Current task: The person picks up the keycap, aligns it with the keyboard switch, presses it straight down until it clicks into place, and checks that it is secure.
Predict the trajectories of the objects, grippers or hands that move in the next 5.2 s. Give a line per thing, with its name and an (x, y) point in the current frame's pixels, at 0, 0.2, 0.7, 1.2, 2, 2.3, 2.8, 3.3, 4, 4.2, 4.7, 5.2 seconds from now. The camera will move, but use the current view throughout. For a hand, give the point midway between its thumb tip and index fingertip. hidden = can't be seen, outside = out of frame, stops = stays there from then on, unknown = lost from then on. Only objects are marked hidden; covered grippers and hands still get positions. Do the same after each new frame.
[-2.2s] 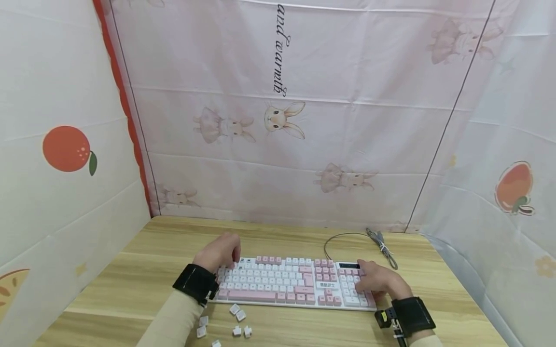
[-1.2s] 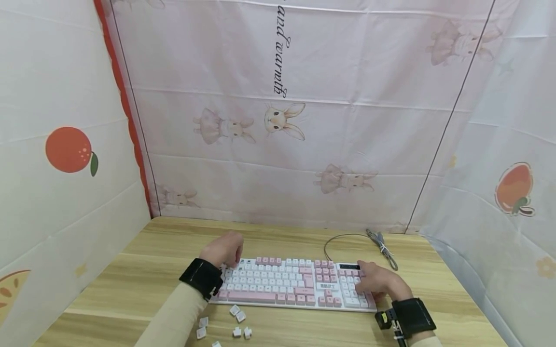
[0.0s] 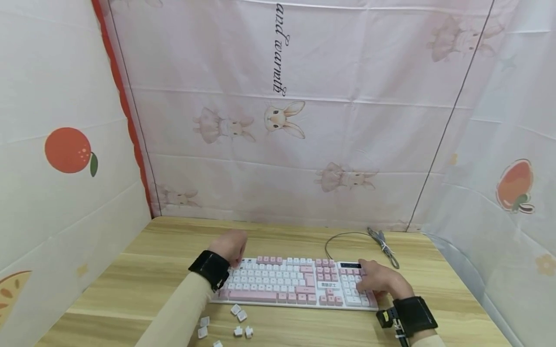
left hand: (232, 262) (231, 263) (230, 265) (231, 265) (235, 269) (241, 279) (238, 310) (229, 324) (237, 328) (243, 330) (249, 323) (252, 325)

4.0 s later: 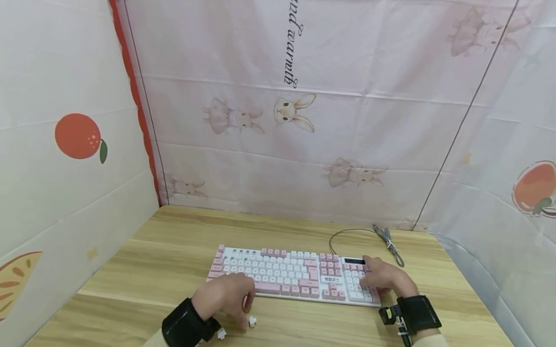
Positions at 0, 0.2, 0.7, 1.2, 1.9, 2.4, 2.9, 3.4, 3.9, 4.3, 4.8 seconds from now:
white keycap: (253, 321) (254, 320) (254, 316) (255, 317) (258, 315) (256, 293) (256, 288) (256, 283) (256, 277) (253, 278) (242, 283)
left hand: (242, 318) (247, 320) (253, 313) (256, 316) (256, 321) (259, 302) (259, 299) (261, 288) (259, 285) (253, 284) (242, 287)

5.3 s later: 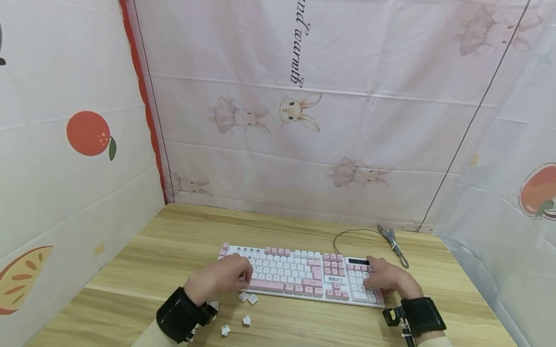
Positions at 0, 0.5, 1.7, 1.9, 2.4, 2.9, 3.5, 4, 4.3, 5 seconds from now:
white keycap: (242, 278) (239, 277) (252, 252) (252, 250) (256, 246) (259, 248) (261, 249) (261, 249) (261, 249) hidden
left hand: (243, 286) (237, 281) (251, 256) (251, 253) (255, 248) stops

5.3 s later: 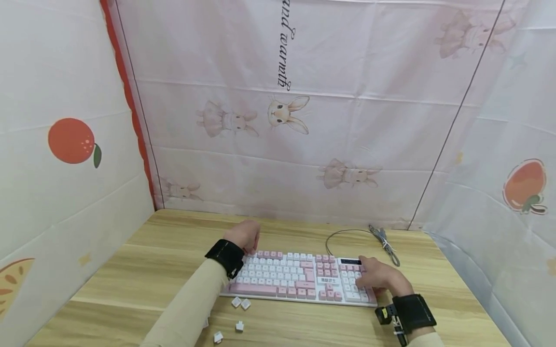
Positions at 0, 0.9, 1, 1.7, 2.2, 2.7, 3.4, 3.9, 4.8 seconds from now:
left hand: (249, 252) (248, 252) (247, 251) (247, 253) (247, 253) (246, 253) (244, 274) (246, 288) (238, 324)

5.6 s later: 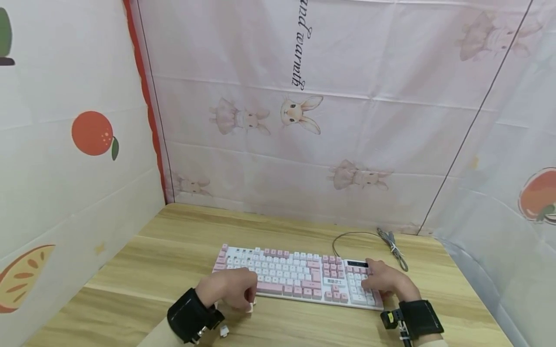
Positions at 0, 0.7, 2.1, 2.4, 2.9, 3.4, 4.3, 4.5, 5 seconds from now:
white keycap: (250, 307) hidden (248, 289) (245, 286) (241, 281) (236, 275) (236, 267) stops
left hand: (244, 308) (258, 295) (245, 298) (243, 297) (237, 288) (234, 281) (237, 274) stops

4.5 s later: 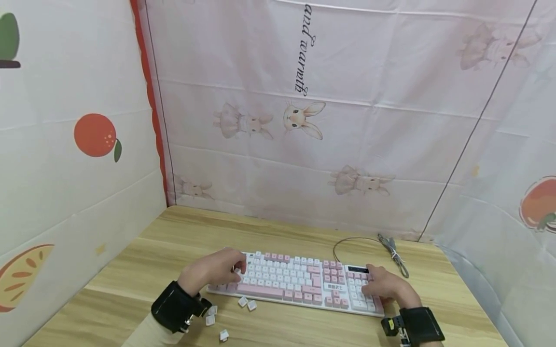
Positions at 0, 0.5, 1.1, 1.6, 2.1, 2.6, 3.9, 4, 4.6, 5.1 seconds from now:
white keycap: (237, 271) (238, 271) (237, 272) (236, 269) (242, 261) (248, 256) (253, 251) (254, 251) hidden hidden
left hand: (237, 277) (238, 276) (237, 277) (235, 273) (241, 265) (246, 259) (249, 252) stops

